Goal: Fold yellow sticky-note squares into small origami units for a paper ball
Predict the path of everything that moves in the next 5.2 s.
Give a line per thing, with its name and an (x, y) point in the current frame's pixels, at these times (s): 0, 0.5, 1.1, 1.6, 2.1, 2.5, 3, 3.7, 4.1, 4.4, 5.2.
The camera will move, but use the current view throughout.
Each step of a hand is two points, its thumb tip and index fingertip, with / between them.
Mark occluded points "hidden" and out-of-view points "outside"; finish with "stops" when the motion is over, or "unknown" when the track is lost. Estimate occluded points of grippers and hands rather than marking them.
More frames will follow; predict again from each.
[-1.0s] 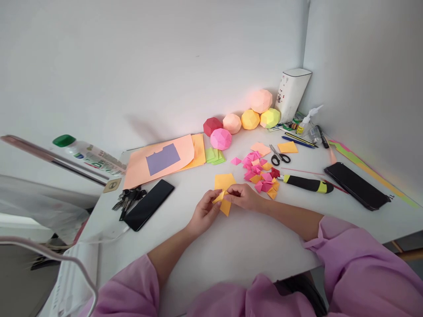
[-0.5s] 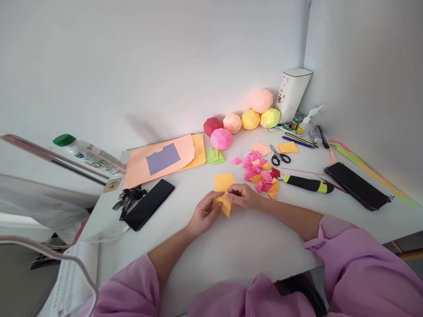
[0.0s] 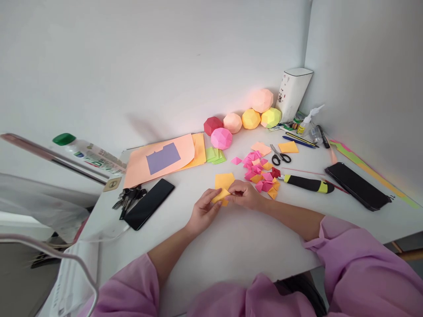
yellow origami paper piece: (222, 196) (223, 198) (223, 200) (223, 200) (224, 201) (225, 202) (225, 199) (227, 204) stops
left hand: (220, 203)/(223, 190) (222, 202)/(225, 192) (222, 202)/(228, 195) (222, 202)/(228, 194) (222, 202)/(229, 200) (222, 201)/(229, 203) (220, 199)/(221, 194) (221, 201)/(221, 195) (220, 199)/(221, 201) (219, 198)/(218, 201) (216, 198)/(216, 203)

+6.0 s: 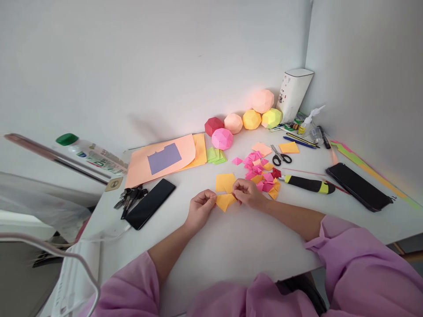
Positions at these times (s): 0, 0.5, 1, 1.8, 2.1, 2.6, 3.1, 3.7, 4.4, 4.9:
left hand: (216, 197)/(216, 201) (215, 194)/(218, 190) (219, 197)/(219, 187) (222, 202)/(222, 190) (222, 201)/(223, 191) (222, 202)/(223, 192) (223, 202)/(223, 193) (223, 201)/(225, 198) (222, 201)/(224, 201) (223, 201)/(224, 204)
right hand: (235, 193)/(237, 193) (229, 194)/(231, 197) (228, 192)/(227, 189) (227, 197)/(225, 195) (227, 198)/(225, 196) (227, 198)/(225, 197) (227, 198)/(224, 196) (226, 200)/(222, 201) (225, 200)/(225, 202) (226, 202)/(231, 208)

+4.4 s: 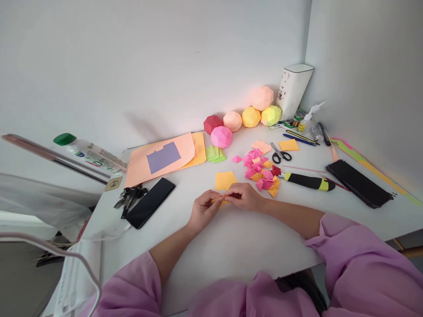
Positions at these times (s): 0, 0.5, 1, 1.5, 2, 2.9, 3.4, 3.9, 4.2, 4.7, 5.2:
left hand: (222, 199)/(224, 200) (223, 200)/(223, 202) (219, 197)/(214, 214) (224, 203)/(220, 210) (218, 195)/(215, 205) (224, 201)/(222, 190) (225, 200)/(224, 192) (225, 200)/(224, 192) (225, 200)/(223, 192) (223, 198)/(222, 194) (222, 198)/(222, 199)
right hand: (224, 198)/(225, 201) (226, 201)/(231, 206) (227, 202)/(235, 205) (226, 201)/(232, 204) (226, 195)/(223, 188) (226, 197)/(222, 194) (226, 197)/(223, 194) (226, 197)/(223, 195) (225, 197)/(223, 195) (225, 201)/(221, 197) (225, 198)/(225, 202)

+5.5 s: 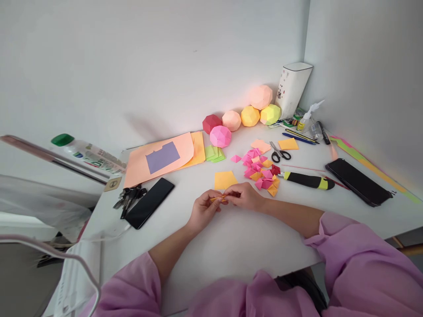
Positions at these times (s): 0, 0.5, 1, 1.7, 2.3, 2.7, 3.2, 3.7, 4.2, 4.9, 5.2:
left hand: (222, 199)/(222, 199) (221, 200)/(221, 201) (223, 201)/(222, 203) (212, 193)/(217, 210) (214, 191)/(218, 205) (214, 193)/(220, 202) (214, 193)/(220, 205) (214, 193)/(218, 207) (216, 193)/(215, 210) (216, 191)/(217, 206) (215, 190)/(217, 205)
right hand: (225, 198)/(224, 200) (225, 198)/(225, 200) (226, 200)/(229, 202) (231, 194)/(229, 197) (226, 202)/(225, 206) (224, 206)/(222, 201) (224, 208)/(222, 201) (222, 210)/(223, 202) (226, 201)/(220, 200) (223, 207)/(221, 207) (225, 201)/(220, 201)

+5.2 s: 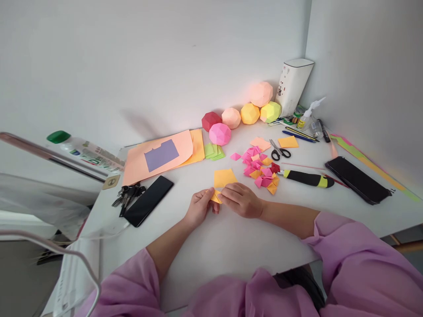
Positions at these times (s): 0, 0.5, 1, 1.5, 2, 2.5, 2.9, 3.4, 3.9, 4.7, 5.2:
left hand: (214, 188)/(216, 203) (216, 188)/(215, 204) (220, 192)/(223, 197) (219, 191)/(225, 193) (220, 194)/(227, 194) (223, 197)/(229, 195) (224, 197)/(229, 201) (226, 198)/(224, 204) (223, 196)/(221, 202) stops
right hand: (224, 199)/(219, 199) (222, 202)/(220, 204) (225, 197)/(222, 199) (226, 199)/(221, 204) (222, 195)/(225, 196) (221, 194)/(225, 195) (221, 195)/(225, 195) (222, 195)/(226, 196) (226, 199)/(231, 198) (223, 196)/(227, 196) (223, 196)/(230, 197)

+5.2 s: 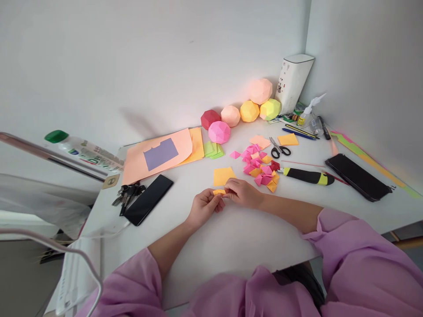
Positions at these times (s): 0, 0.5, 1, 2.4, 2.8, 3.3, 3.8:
yellow origami paper piece: (219, 192) (220, 191) (219, 190) (220, 197) (221, 198) stops
left hand: (222, 193)/(220, 199) (222, 194)/(220, 200) (219, 192)/(216, 200) (220, 197)/(218, 196) (220, 200)/(219, 199) (219, 202)/(219, 201) (218, 204)/(222, 204)

